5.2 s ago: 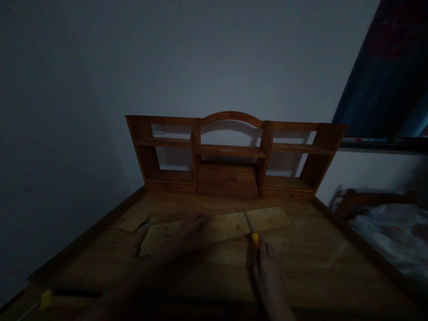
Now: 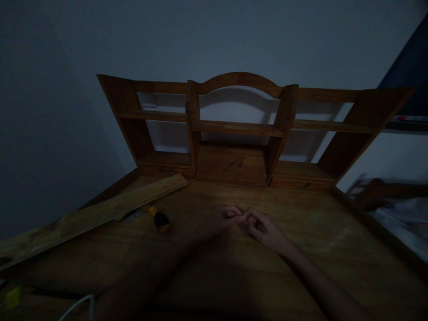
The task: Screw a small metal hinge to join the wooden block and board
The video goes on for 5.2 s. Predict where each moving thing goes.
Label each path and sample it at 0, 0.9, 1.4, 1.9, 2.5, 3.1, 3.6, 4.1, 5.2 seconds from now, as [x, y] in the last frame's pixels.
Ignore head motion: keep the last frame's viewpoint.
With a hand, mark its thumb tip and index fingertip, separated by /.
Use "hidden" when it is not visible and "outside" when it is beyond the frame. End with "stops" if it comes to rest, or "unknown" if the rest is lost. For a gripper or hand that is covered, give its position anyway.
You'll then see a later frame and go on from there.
right hand: [244, 223]/[243, 225] [246, 220]/[238, 213] [246, 221]/[239, 214] [245, 220]/[241, 217] [246, 220]/[242, 217] [246, 220]/[243, 218] [246, 221]/[242, 218] [246, 221]/[243, 220] [246, 221]/[244, 221]

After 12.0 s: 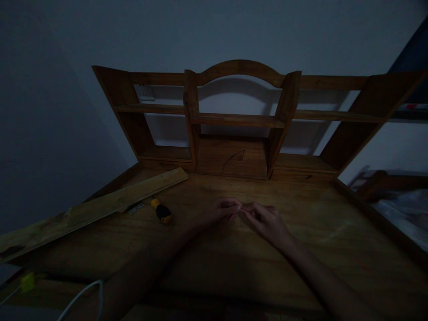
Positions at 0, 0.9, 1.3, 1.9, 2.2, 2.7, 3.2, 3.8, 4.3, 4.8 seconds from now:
left hand: [244, 207]/[242, 212] [242, 206]/[236, 216] [242, 205]/[235, 218] [238, 208]/[239, 212] stops
right hand: [245, 213]/[244, 214] [245, 213]/[241, 210] [247, 213]/[245, 216] [241, 210]/[239, 206] [243, 210]/[239, 207] [244, 210]/[239, 205] [244, 210]/[240, 206] stops

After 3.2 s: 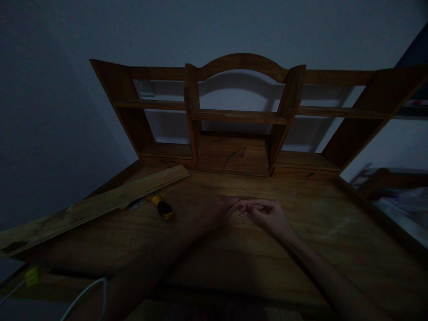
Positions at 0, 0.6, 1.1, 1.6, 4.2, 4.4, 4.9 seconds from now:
long wooden board: [104, 202] [104, 202] [104, 202] [104, 202] [74, 217] [75, 213] [226, 214]
left hand: [240, 204]/[240, 210] [239, 205]/[238, 209] [239, 205]/[239, 209] [239, 206]/[238, 210] [125, 209]/[125, 189] [123, 205]/[125, 183] [245, 227]/[253, 176]
right hand: [246, 207]/[241, 203] [244, 208]/[241, 205] [245, 206]/[240, 205] [244, 207]/[240, 206] [257, 198]/[255, 202] [274, 202]/[271, 208] [336, 244]/[348, 191]

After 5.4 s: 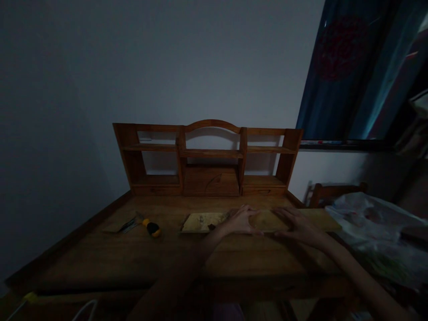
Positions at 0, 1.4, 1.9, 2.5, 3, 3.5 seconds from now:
long wooden board: [261, 221] [222, 212] [213, 210] stops
small wooden block: [119, 223] [119, 223] [121, 219] [142, 198] [209, 198] [211, 204]
left hand: [264, 238]/[262, 211] [197, 202]/[198, 196] [136, 220]/[126, 215] [151, 201]/[143, 190] [211, 206]/[211, 187] [217, 211]/[212, 194]
right hand: [278, 233]/[273, 209] [237, 223]/[232, 206] [232, 220]/[228, 200] [234, 207]/[233, 198] [233, 210]/[229, 204] [230, 212]/[225, 205]

